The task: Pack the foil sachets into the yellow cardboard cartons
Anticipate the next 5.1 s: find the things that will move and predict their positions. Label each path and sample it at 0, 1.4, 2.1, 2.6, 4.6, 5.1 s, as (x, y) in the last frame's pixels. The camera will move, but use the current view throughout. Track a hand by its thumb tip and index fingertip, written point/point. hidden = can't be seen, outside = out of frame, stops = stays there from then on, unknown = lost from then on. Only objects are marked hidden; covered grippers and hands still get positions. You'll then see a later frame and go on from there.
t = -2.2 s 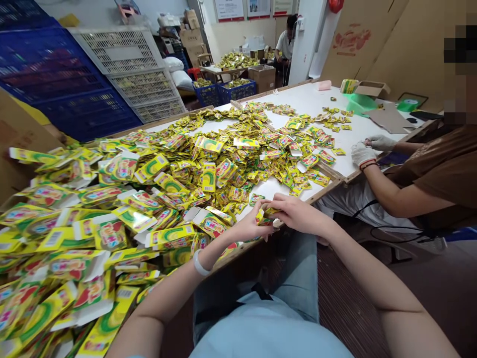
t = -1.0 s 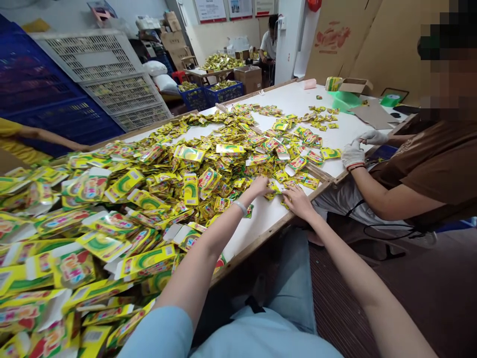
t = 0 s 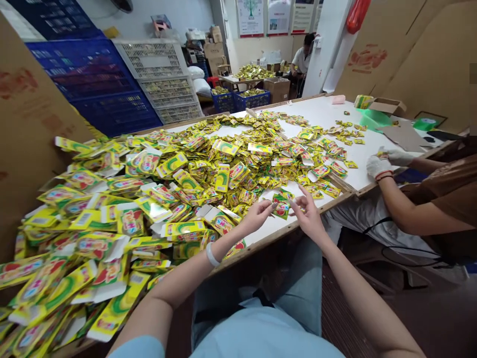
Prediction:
bunch of foil sachets: (281, 206) (269, 237) (271, 228) hidden hidden hidden
yellow cardboard carton: (234, 248) (259, 214) (262, 236) (253, 254) hidden hidden
left hand: (278, 203)/(278, 212) (261, 214)/(270, 209) (277, 249)/(277, 232) (268, 269)/(270, 239) unknown
right hand: (288, 204)/(284, 195) (275, 233)/(275, 232) (277, 231)/(269, 234) (261, 258)/(262, 266) unknown

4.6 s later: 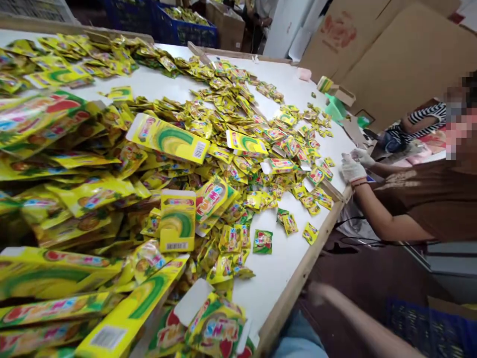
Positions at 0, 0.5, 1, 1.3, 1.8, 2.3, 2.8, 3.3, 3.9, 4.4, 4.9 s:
bunch of foil sachets: hidden hidden hidden hidden hidden hidden (303, 253) (302, 294) (307, 268) (317, 282) (348, 290)
yellow cardboard carton: (215, 199) (215, 199) (215, 199) (215, 199) (215, 199) (215, 199) (215, 199) (215, 199) (221, 202) (279, 272) (252, 314)

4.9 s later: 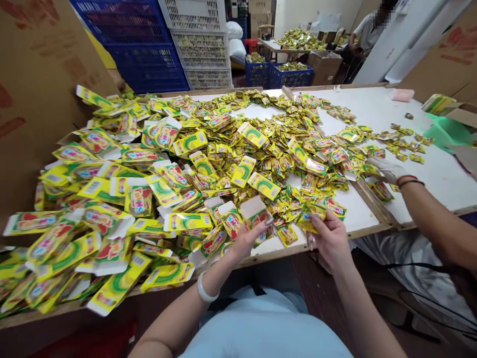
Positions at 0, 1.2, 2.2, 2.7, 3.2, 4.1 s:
yellow cardboard carton: (256, 215) (309, 268) hidden hidden hidden hidden
bunch of foil sachets: hidden hidden (291, 232) (293, 238) (276, 231) (280, 250)
yellow cardboard carton: (232, 221) (232, 221) (232, 221) (232, 221) (238, 229) (253, 247)
left hand: (273, 221)/(275, 225) (264, 226)/(264, 217) (277, 227)/(277, 225) (284, 230)/(283, 236) unknown
right hand: (305, 220)/(305, 217) (345, 213)/(346, 207) (296, 229)/(303, 235) (299, 244)/(297, 242) (276, 234)/(277, 228) (285, 253)/(278, 250)

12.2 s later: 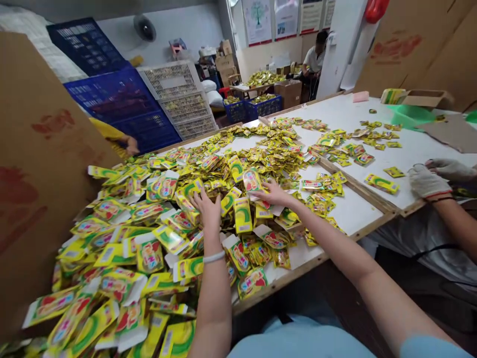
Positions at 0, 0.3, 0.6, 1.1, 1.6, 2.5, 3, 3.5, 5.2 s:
bunch of foil sachets: hidden hidden hidden (328, 211) (335, 227) (337, 230) (307, 250) (310, 250) hidden
yellow cardboard carton: (253, 183) (266, 226) (266, 226) (266, 226) (266, 226) (266, 226) (266, 226) hidden (346, 170)
left hand: (224, 198)/(207, 188) (220, 195)/(213, 186) (270, 245)/(272, 232) (293, 268)/(301, 257) (292, 241)/(297, 232) (296, 246)/(294, 250) (300, 241)/(303, 247) unknown

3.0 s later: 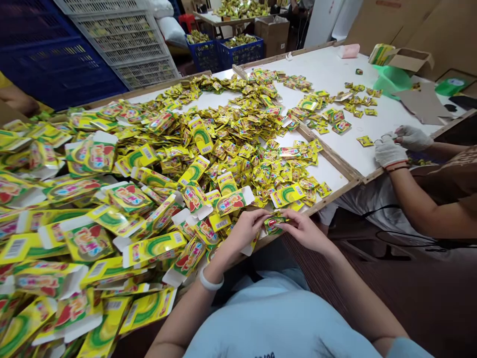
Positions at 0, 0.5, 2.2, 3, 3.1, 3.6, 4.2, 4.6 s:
yellow cardboard carton: (233, 202) hidden (321, 140) stops
bunch of foil sachets: hidden hidden hidden hidden hidden (286, 189) (268, 243) (273, 237)
right hand: (281, 224)/(281, 225) (279, 229)/(275, 227) (294, 190)/(293, 182) (281, 198)/(283, 191) (282, 202)/(285, 194) (290, 187)/(284, 189) (266, 242)/(260, 231) (275, 234)/(271, 229)

